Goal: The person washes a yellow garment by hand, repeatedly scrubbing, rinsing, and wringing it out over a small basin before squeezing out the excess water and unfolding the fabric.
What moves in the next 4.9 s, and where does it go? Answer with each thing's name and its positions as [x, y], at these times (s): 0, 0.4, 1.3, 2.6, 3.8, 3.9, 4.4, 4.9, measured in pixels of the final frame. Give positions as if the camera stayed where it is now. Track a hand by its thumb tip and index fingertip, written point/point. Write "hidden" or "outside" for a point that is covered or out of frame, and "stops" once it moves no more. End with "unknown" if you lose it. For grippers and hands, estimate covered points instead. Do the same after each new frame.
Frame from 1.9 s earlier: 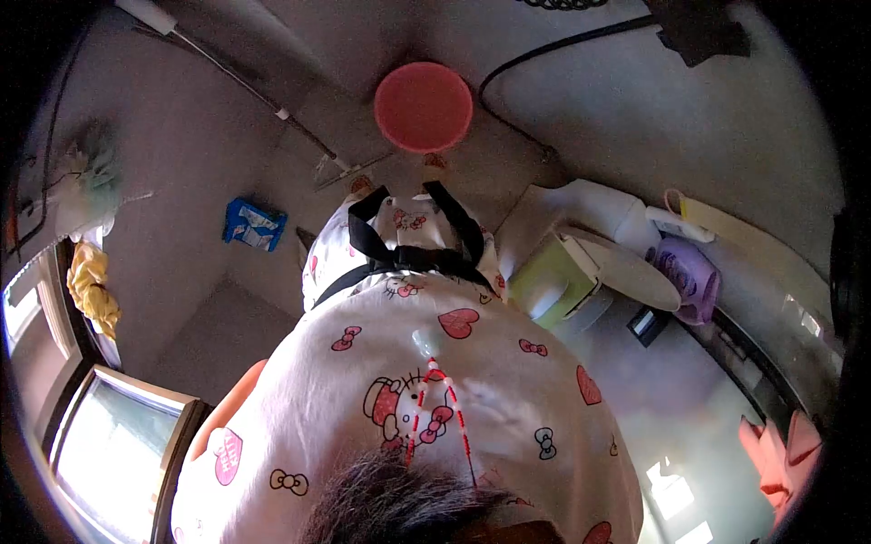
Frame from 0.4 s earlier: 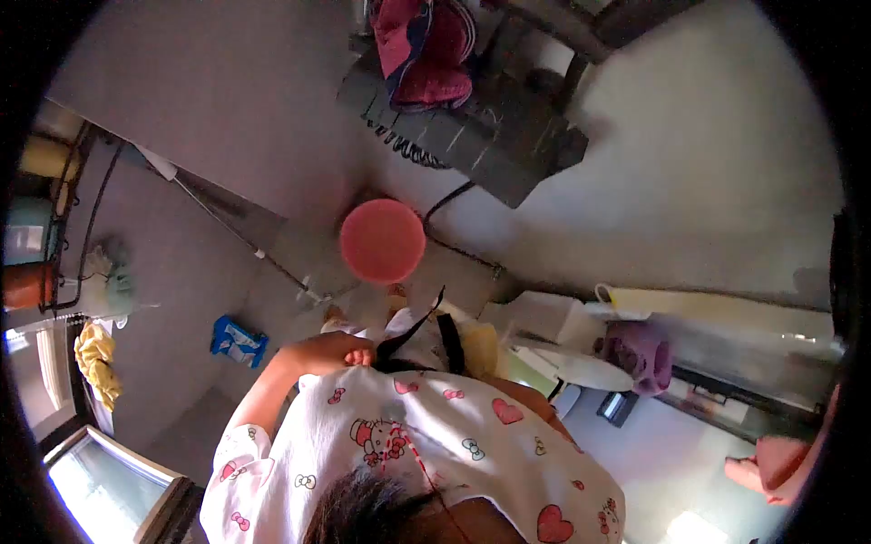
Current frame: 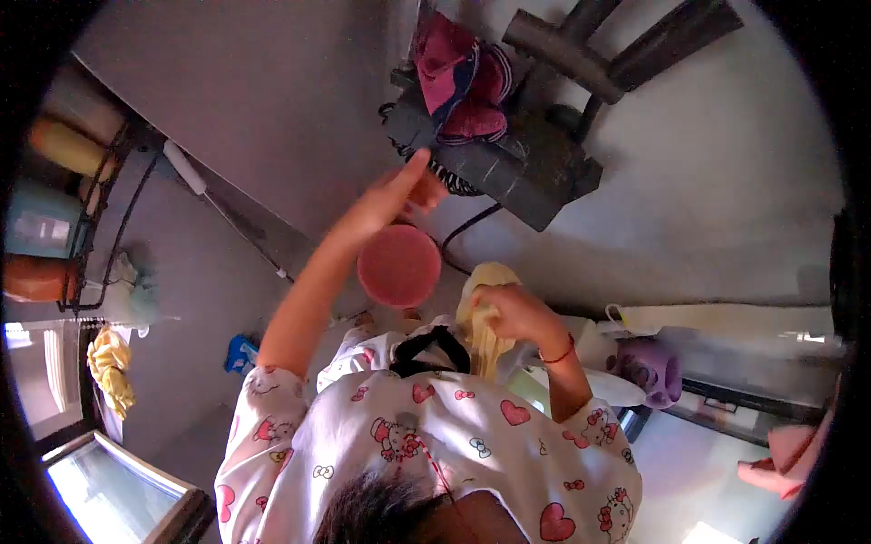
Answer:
yellow garment: [482, 316] [410, 245] [443, 223] [387, 230] [383, 203] [383, 207] [391, 221] [372, 216]
left hand: [419, 158]/[434, 199] [424, 164]/[427, 192] [409, 225]/[423, 197] [382, 201]/[369, 191] [366, 179]/[362, 183] [372, 190]/[364, 189] [352, 232]/[343, 228] [351, 166]/[356, 157]
right hand: [492, 321]/[480, 307] [437, 218]/[434, 214] [446, 202]/[427, 190] [408, 180]/[407, 185] [400, 158]/[395, 160] [396, 159]/[396, 160] [430, 179]/[435, 172] [410, 226]/[421, 218]

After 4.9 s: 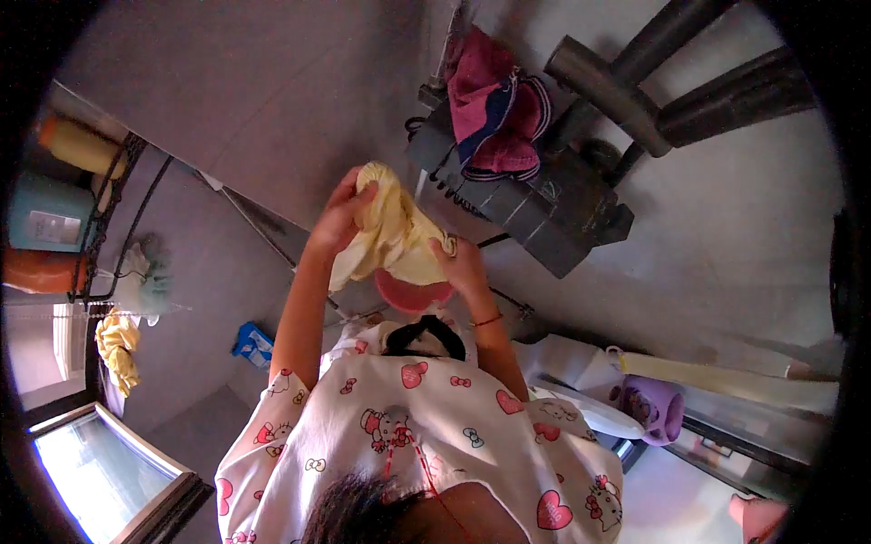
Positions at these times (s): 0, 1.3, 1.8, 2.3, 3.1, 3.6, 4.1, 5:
yellow garment: [391, 234] [453, 247] [423, 203] [400, 235] [412, 217] [407, 215] [405, 210] [407, 201]
left hand: [371, 182]/[378, 171] [427, 168]/[437, 186] [445, 228]/[447, 194] [427, 202]/[428, 194] [412, 221]/[406, 197] [392, 206]/[394, 201] [417, 226]/[403, 191] [415, 178]/[404, 171]
right hand: [429, 246]/[441, 237] [525, 246]/[531, 231] [464, 197]/[452, 182] [460, 232]/[465, 234] [444, 236]/[435, 224] [415, 205]/[415, 195] [423, 206]/[409, 197] [454, 206]/[428, 192]

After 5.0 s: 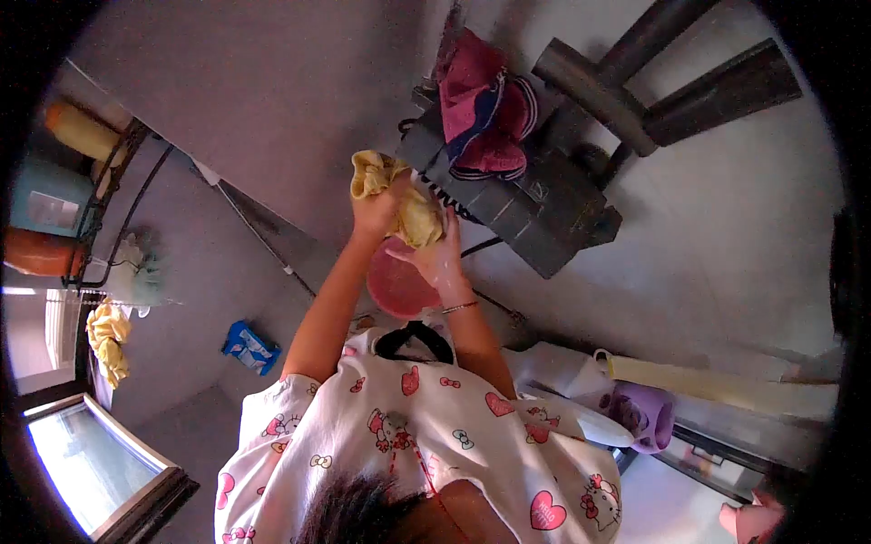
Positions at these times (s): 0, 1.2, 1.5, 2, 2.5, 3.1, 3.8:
yellow garment: [400, 201] [393, 207] [397, 197] [367, 236] [371, 238] [379, 254] [290, 287]
left hand: [409, 179]/[399, 171] [395, 186]/[399, 184] [381, 172]/[388, 176] [330, 196]/[354, 203] [334, 207]/[359, 207] [383, 237]/[384, 228] [203, 271]/[236, 244]
right hand: [447, 208]/[422, 193] [418, 183]/[403, 182] [408, 189]/[404, 188] [421, 207]/[424, 208] [419, 219]/[409, 209] [401, 238]/[390, 233] [418, 304]/[426, 294]

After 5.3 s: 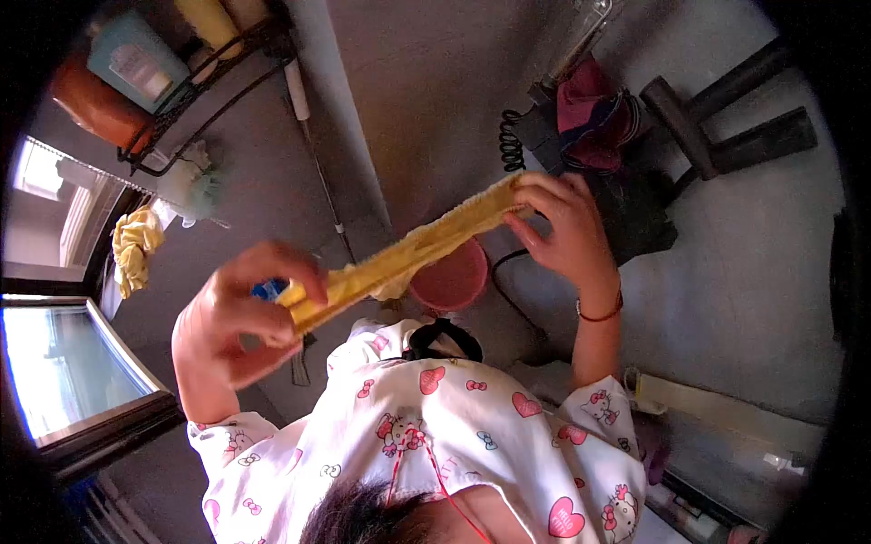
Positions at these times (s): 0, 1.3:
yellow garment: [406, 254] [390, 239]
left hand: [294, 327]/[271, 325] [426, 127]/[427, 104]
right hand: [512, 219]/[527, 205] [416, 233]/[437, 207]

